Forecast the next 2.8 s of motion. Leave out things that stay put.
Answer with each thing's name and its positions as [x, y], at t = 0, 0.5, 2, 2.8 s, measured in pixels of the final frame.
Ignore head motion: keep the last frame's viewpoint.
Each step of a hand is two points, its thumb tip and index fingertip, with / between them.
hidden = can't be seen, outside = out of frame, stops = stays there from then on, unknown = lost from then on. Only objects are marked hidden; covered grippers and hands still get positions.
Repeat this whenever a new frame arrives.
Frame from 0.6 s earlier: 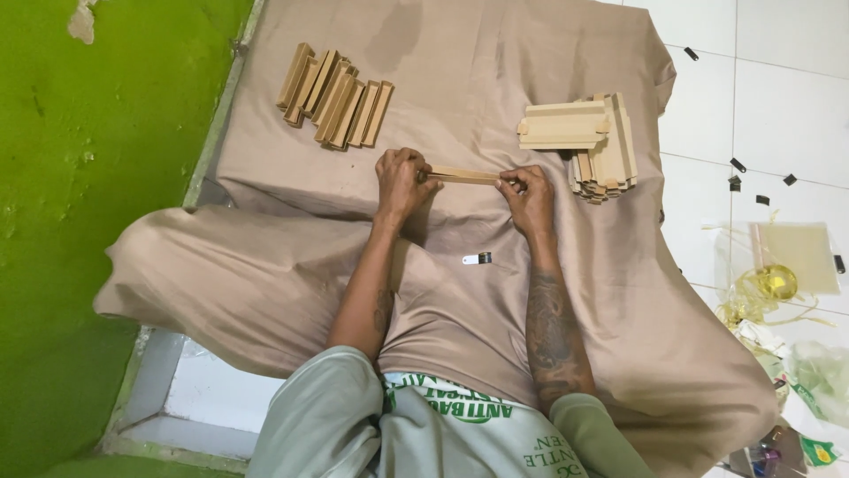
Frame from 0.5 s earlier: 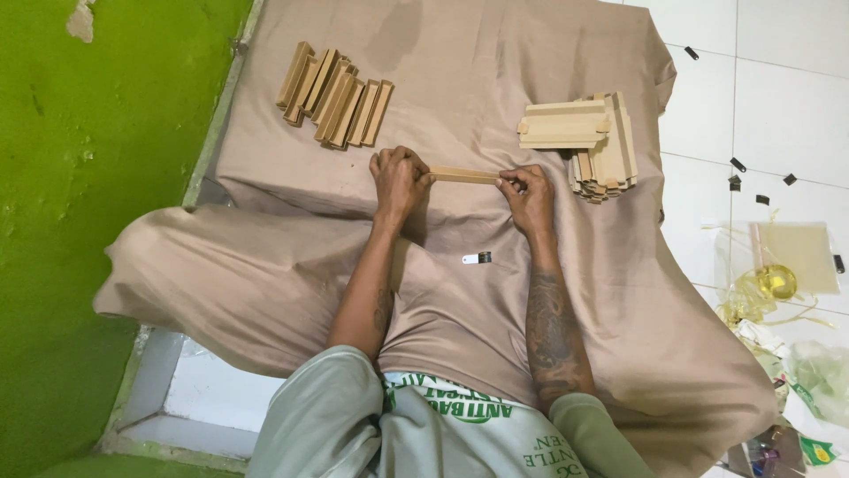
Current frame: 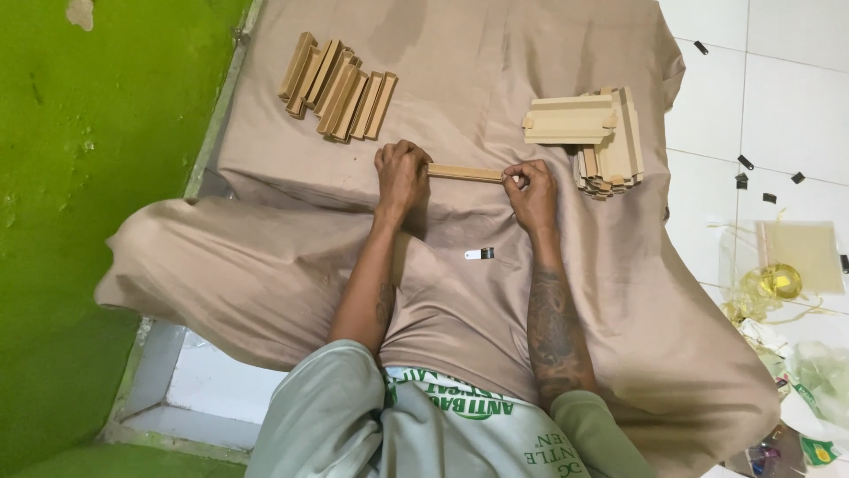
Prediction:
left hand: [424, 169]/[428, 165] [448, 175]/[454, 162] [482, 179]/[466, 170] [481, 187]/[475, 177]
right hand: [507, 179]/[506, 171] [514, 174]/[513, 155] [478, 203]/[468, 196] [510, 187]/[504, 183]

